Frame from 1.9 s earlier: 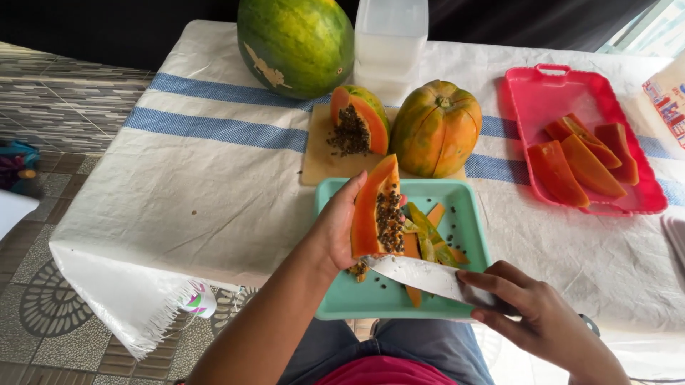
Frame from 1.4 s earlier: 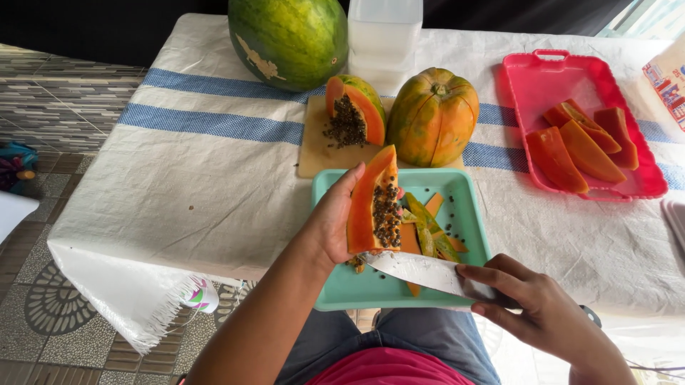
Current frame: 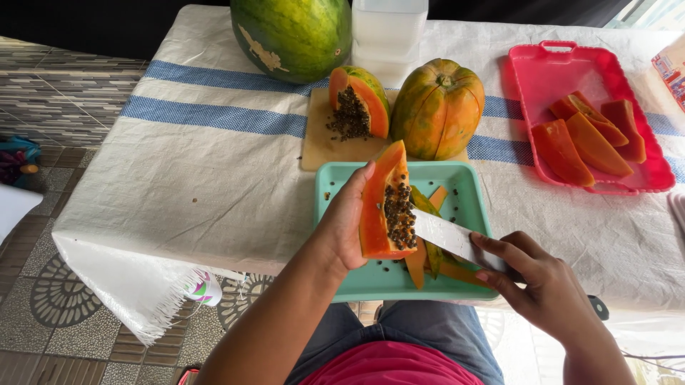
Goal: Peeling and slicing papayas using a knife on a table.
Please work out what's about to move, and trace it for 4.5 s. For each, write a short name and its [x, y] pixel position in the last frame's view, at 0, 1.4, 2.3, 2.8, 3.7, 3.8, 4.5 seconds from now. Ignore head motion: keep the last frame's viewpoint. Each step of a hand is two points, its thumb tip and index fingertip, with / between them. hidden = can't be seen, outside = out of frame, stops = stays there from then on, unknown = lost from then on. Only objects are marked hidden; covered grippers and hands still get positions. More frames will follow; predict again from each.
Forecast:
large kitchen knife with black handle: [466, 244] [489, 194] [411, 193] [421, 169] [376, 262] [372, 263] [367, 254]
papaya wedge: [386, 205] [369, 214] [382, 236] [392, 233] [396, 205] [394, 205] [388, 210]
left hand: [372, 163]/[406, 175] [360, 175]/[361, 169] [396, 189]/[412, 189] [386, 183]/[422, 205] [380, 154]/[407, 177] [378, 155]/[393, 167] [383, 163]/[390, 160]
right hand: [482, 278]/[475, 239] [497, 241]/[501, 202] [439, 232]/[435, 186] [454, 222]/[446, 185] [406, 306]/[406, 231] [403, 305]/[405, 231] [398, 292]/[406, 237]

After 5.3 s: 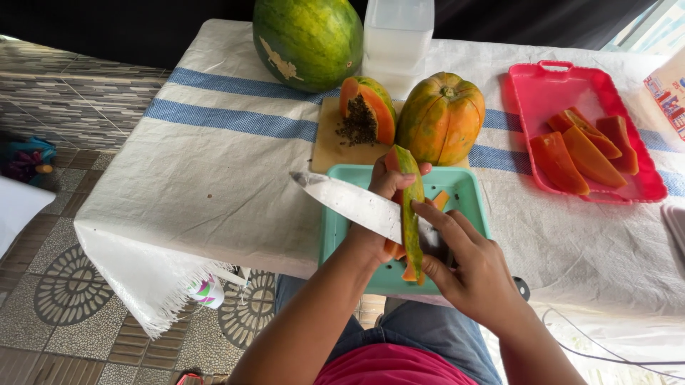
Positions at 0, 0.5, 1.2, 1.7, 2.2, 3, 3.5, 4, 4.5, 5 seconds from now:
large kitchen knife with black handle: [390, 219] [395, 204] [400, 169] [400, 164] [442, 150] [349, 273] [357, 253] [362, 247] [372, 239] [378, 219]
papaya wedge: [401, 209] [402, 213] [403, 223] [403, 224] [370, 209] [358, 207] [360, 201] [363, 199] [376, 214] [383, 221]
left hand: [410, 180]/[405, 165] [391, 163]/[406, 163] [408, 175]/[417, 164] [411, 178]/[417, 158] [358, 166]/[380, 173] [336, 164]/[356, 169] [337, 166]/[357, 161] [347, 173]/[356, 155] [365, 179]/[376, 162] [377, 183]/[390, 170]
right hand: [418, 258]/[419, 205] [445, 245]/[419, 194] [433, 205]/[425, 162] [435, 201]/[423, 167] [459, 196]/[452, 161] [383, 301]/[375, 239] [387, 284]/[383, 242] [390, 279]/[391, 234] [401, 269]/[400, 217] [409, 255]/[409, 206]

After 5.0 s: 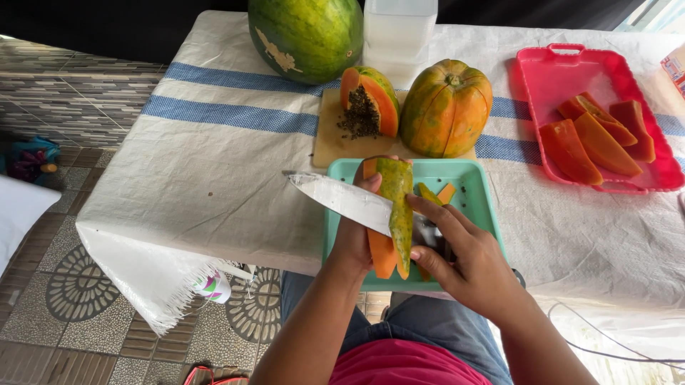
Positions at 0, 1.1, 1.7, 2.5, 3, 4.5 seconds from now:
large kitchen knife with black handle: [380, 215] [404, 170] [457, 159] [452, 162] [450, 164] [446, 174]
papaya wedge: [385, 217] [393, 229] [354, 216] [369, 223] [370, 223] [375, 228]
left hand: [378, 178]/[392, 164] [403, 166]/[420, 158] [345, 168]/[363, 166] [365, 176]/[378, 174] [367, 179]/[379, 176] [374, 184]/[388, 183]
right hand: [413, 252]/[412, 201] [438, 214]/[434, 177] [468, 201]/[471, 170] [467, 201]/[469, 166] [470, 206]/[451, 189] [464, 218]/[459, 204]

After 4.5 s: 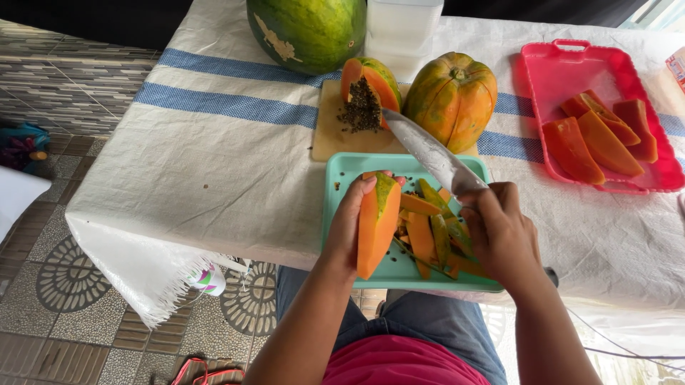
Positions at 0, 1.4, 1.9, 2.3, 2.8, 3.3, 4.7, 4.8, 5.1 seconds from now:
large kitchen knife with black handle: [449, 169] [389, 206] [396, 194] [402, 183] [417, 176] [425, 163] [445, 163] [465, 166] [442, 177]
papaya wedge: [377, 224] [392, 227] [397, 231] [396, 229] [412, 230] [416, 229] [394, 232] [382, 235] [384, 240]
left hand: [377, 178]/[390, 178] [381, 170]/[405, 176] [397, 177]/[413, 176] [398, 194]/[416, 168] [422, 211]/[428, 169] [430, 215]/[434, 170] [402, 216]/[414, 180] [399, 226]/[407, 189] [406, 228]/[414, 199]
right hand: [466, 215]/[462, 201] [428, 245]/[417, 201] [433, 234]/[424, 191] [441, 234]/[430, 190] [452, 228]/[445, 182] [460, 217]/[453, 174] [471, 205]/[467, 167] [484, 198]/[482, 163] [460, 226]/[454, 187]

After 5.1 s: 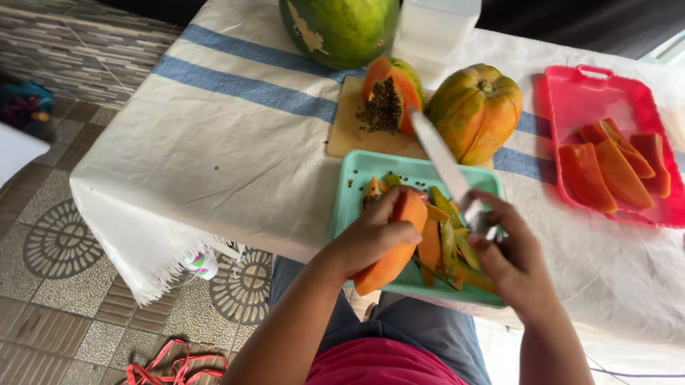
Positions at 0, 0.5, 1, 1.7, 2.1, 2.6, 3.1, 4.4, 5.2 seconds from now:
large kitchen knife with black handle: [458, 187] [413, 217] [422, 203] [438, 196] [590, 199] [622, 247] [629, 244] [608, 234] [608, 233]
papaya wedge: [394, 244] [383, 239] [392, 245] [387, 235] [457, 223] [583, 152] hidden [595, 82] [595, 82]
left hand: [418, 235]/[428, 206] [397, 221]/[418, 190] [406, 233]/[430, 193] [404, 220]/[418, 183] [490, 208]/[499, 182] [628, 134]/[600, 121] [654, 113]/[643, 69] [394, 88]/[389, 50] [395, 76]/[400, 56]
right hand: [471, 239]/[469, 199] [438, 254]/[432, 212] [448, 247]/[442, 205] [466, 234]/[462, 200] [593, 224]/[569, 210] [630, 266]/[607, 231] [638, 268]/[607, 231] [619, 255]/[584, 224] [617, 255]/[583, 225]

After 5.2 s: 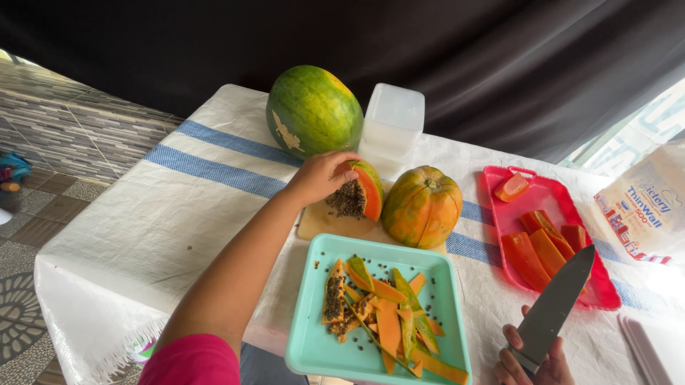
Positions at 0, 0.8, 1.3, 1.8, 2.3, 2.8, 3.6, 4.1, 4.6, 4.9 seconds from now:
large kitchen knife with black handle: [546, 318] [545, 321] [546, 323] [543, 323] [544, 321] [540, 321] [540, 324] [541, 325] [538, 327] [526, 301]
papaya wedge: [344, 173] [344, 176] [337, 173] [327, 173] [323, 170] [316, 172] [318, 180] [317, 181] [314, 178] [303, 195]
left hand: [357, 174]/[361, 158] [346, 166]/[351, 156] [342, 164]/[336, 153] [324, 159]/[318, 155] [308, 157]/[306, 161] [299, 171]/[298, 176] [315, 172]/[308, 180] [308, 169]/[304, 180] [302, 171]/[310, 185] [281, 193]/[307, 206]
right hand: [557, 339]/[524, 310] [557, 341]/[526, 310] [558, 342]/[527, 310] [557, 341]/[525, 309] [555, 339]/[525, 308] [552, 338]/[524, 308] [555, 341]/[525, 310] [555, 341]/[524, 310] [553, 341]/[523, 310] [534, 343]/[505, 299]

